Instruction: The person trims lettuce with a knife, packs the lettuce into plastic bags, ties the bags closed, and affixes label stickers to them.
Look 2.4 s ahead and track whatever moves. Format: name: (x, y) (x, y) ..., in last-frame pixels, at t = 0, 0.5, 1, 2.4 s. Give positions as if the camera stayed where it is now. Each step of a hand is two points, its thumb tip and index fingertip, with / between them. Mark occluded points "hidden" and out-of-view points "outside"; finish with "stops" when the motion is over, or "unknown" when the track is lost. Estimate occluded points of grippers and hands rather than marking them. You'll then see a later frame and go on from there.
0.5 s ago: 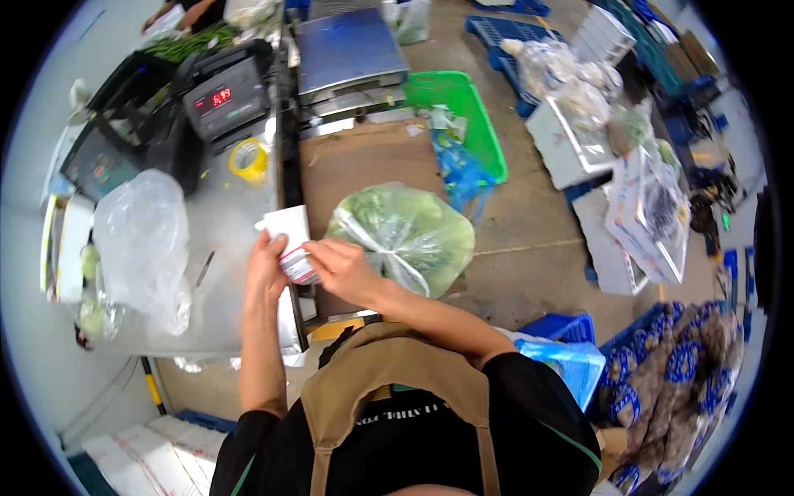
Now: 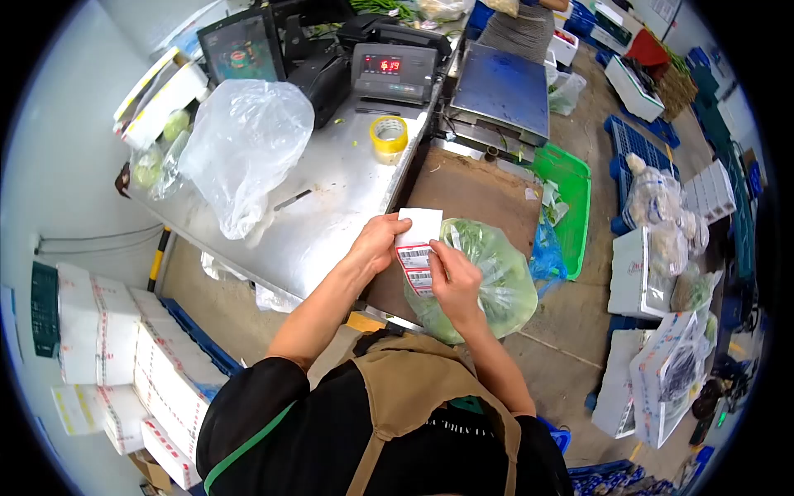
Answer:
white label backing sheet: (418, 242) (404, 242) (411, 243) (269, 234)
red and white barcode sticker: (414, 257) (404, 255) (414, 257) (527, 288)
left hand: (409, 219)/(417, 218) (396, 223)/(402, 214) (402, 223)/(408, 213) (258, 206)/(244, 195)
right hand: (435, 256)/(435, 244) (424, 251)/(424, 238) (431, 251)/(433, 241) (535, 286)/(542, 282)

